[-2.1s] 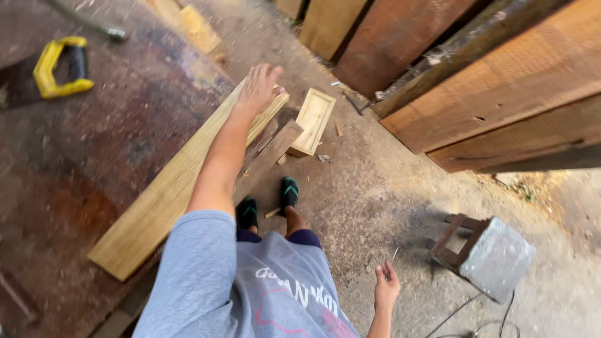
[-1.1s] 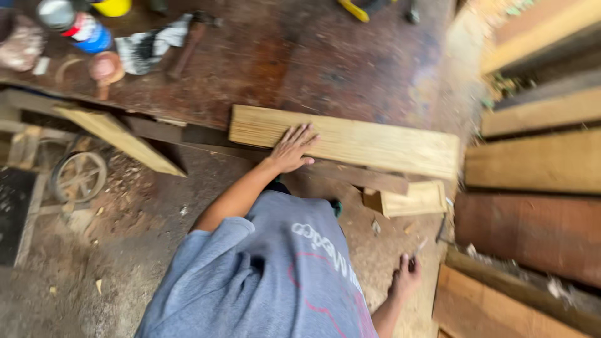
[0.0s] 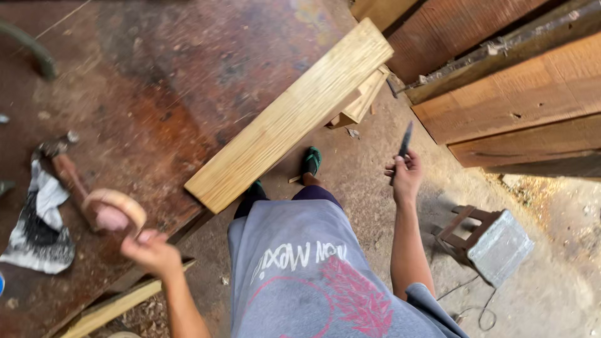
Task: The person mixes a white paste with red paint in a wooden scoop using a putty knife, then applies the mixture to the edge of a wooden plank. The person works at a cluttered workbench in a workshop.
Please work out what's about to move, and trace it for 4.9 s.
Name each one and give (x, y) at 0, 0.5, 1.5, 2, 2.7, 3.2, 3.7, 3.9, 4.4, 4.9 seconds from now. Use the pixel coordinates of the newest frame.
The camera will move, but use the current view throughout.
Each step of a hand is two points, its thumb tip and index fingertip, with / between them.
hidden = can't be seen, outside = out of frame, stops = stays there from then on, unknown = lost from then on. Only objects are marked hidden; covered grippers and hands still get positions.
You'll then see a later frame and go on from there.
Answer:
round wooden scoop with pink paste: (114, 214) (342, 30) (360, 1) stops
dark-handled putty knife: (403, 150) (375, 118) (363, 88) (356, 96) (358, 91) (353, 95) (354, 89) (358, 104) (358, 113) (367, 106)
left hand: (147, 235)/(138, 234) (303, 71)/(296, 59) (314, 57)/(305, 45) (316, 55)/(307, 43) stops
right hand: (400, 154)/(403, 145) (378, 128)/(377, 121) (361, 99)/(369, 87) (357, 108)/(358, 98) (358, 99)/(362, 91) (352, 104)/(354, 93) (350, 97)/(358, 87) (355, 109)/(362, 98) (359, 122)/(360, 112) (367, 119)/(371, 112)

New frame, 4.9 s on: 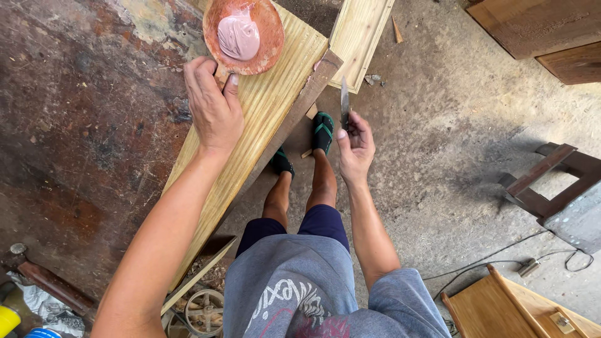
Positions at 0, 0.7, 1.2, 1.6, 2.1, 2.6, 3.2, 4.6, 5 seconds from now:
round wooden scoop with pink paste: (242, 36) (241, 36) (241, 33) (248, 25) (248, 31) (248, 34) (260, 30) stops
dark-handled putty knife: (345, 110) (306, 118) (294, 111) (364, 122) (295, 79) (278, 83) (346, 87) (380, 66) (360, 75)
left hand: (235, 75)/(215, 64) (234, 76)/(214, 65) (234, 74)/(213, 61) (235, 79)/(218, 60) (236, 82)/(218, 68) (238, 86)/(217, 67) (246, 82)/(227, 64) stops
right hand: (342, 131)/(351, 116) (303, 121)/(308, 113) (289, 118)/(291, 114) (366, 137)/(372, 126) (318, 104)/(307, 88) (300, 100)/(287, 85) (353, 101)/(351, 88) (386, 90)/(381, 70) (368, 99)/(363, 85)

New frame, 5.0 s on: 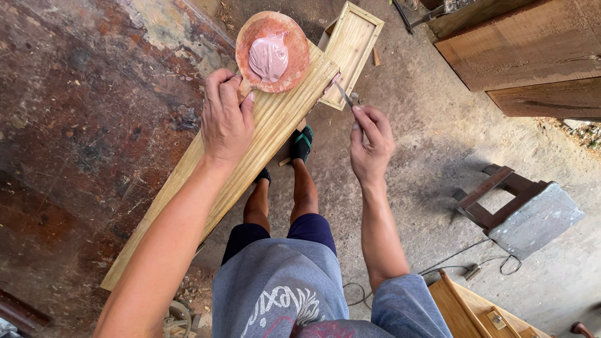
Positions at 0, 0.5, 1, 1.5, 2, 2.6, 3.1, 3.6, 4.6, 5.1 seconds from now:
dark-handled putty knife: (350, 102) (330, 99) (284, 91) (334, 124) (333, 113) (361, 106) (348, 118) (354, 112) (330, 138) (309, 93)
right hand: (355, 124)/(352, 111) (345, 128)/(338, 113) (300, 113)/(288, 94) (342, 136)/(339, 124) (331, 130)/(335, 117) (364, 124)/(362, 109) (356, 130)/(352, 120) (358, 133)/(358, 122) (342, 148)/(337, 138) (323, 116)/(315, 100)

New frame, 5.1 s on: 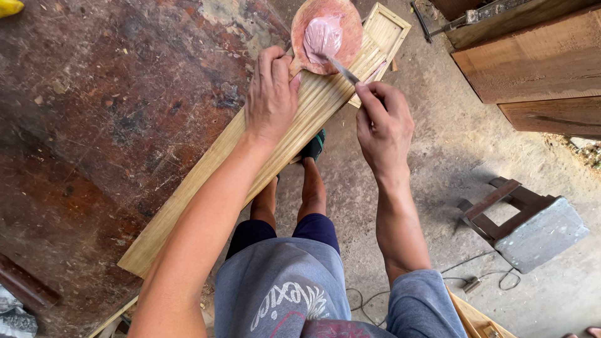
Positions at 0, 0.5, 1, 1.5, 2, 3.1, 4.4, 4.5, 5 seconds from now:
round wooden scoop with pink paste: (325, 37) (322, 34) (328, 32) (335, 35) (335, 37) (339, 42) stops
dark-handled putty knife: (353, 79) (345, 87) (365, 109) (344, 122) (357, 128) (371, 125) (365, 113) (352, 127) (363, 128)
right hand: (363, 103)/(359, 86) (353, 99)/(346, 81) (371, 122)/(372, 109) (339, 139)/(343, 129) (366, 147)/(366, 133) (370, 141)/(373, 128) (367, 129)/(370, 115) (361, 137)/(361, 125) (361, 143)/(366, 132)

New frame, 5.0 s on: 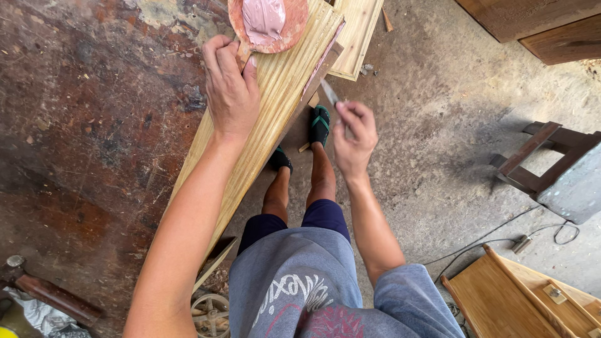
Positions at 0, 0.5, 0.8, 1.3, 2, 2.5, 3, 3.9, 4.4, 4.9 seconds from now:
round wooden scoop with pink paste: (267, 18) (264, 18) (263, 14) (259, 13) (267, 18) (274, 38) stops
dark-handled putty knife: (336, 102) (323, 124) (313, 68) (288, 54) (311, 90) (326, 115) (319, 130) (318, 133) (321, 140) (318, 138)
left hand: (251, 62)/(236, 48) (247, 60)/(236, 52) (249, 63)/(234, 52) (248, 61)/(228, 47) (248, 53)/(231, 46) (247, 109)/(229, 101) (253, 112)/(243, 89) (254, 108)/(243, 83) stops
right hand: (339, 119)/(340, 107) (332, 136)/(326, 124) (331, 88)/(321, 74) (307, 71)/(292, 54) (328, 103)/(317, 90) (328, 131)/(330, 118) (319, 147)/(319, 135) (316, 150)/(318, 139) (328, 157)/(326, 145) (317, 149)/(318, 137)

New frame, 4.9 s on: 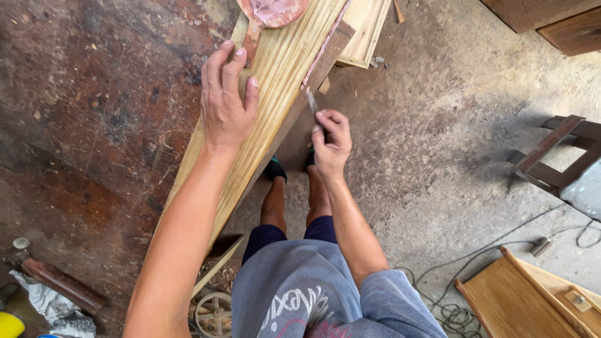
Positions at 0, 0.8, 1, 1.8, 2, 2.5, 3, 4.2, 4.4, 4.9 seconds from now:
dark-handled putty knife: (316, 113) (325, 92) (330, 98) (322, 98) (313, 106) (316, 104) (318, 60) (310, 70) (309, 105) (299, 120)
left hand: (252, 77)/(242, 50) (253, 75)/(242, 48) (253, 75)/(243, 48) (250, 76)/(241, 50) (249, 78)/(239, 53) (245, 78)/(237, 50) (243, 73)/(237, 61) (243, 74)/(238, 61) (248, 73)/(244, 63) (249, 74)/(243, 61)
right hand: (316, 124)/(316, 111) (333, 112)/(331, 99) (336, 107)/(334, 94) (331, 113)/(326, 99) (314, 121)/(312, 108) (329, 122)/(322, 106) (335, 86)/(323, 66) (323, 82)/(315, 68) (314, 119)/(314, 108) (296, 136)/(299, 124)

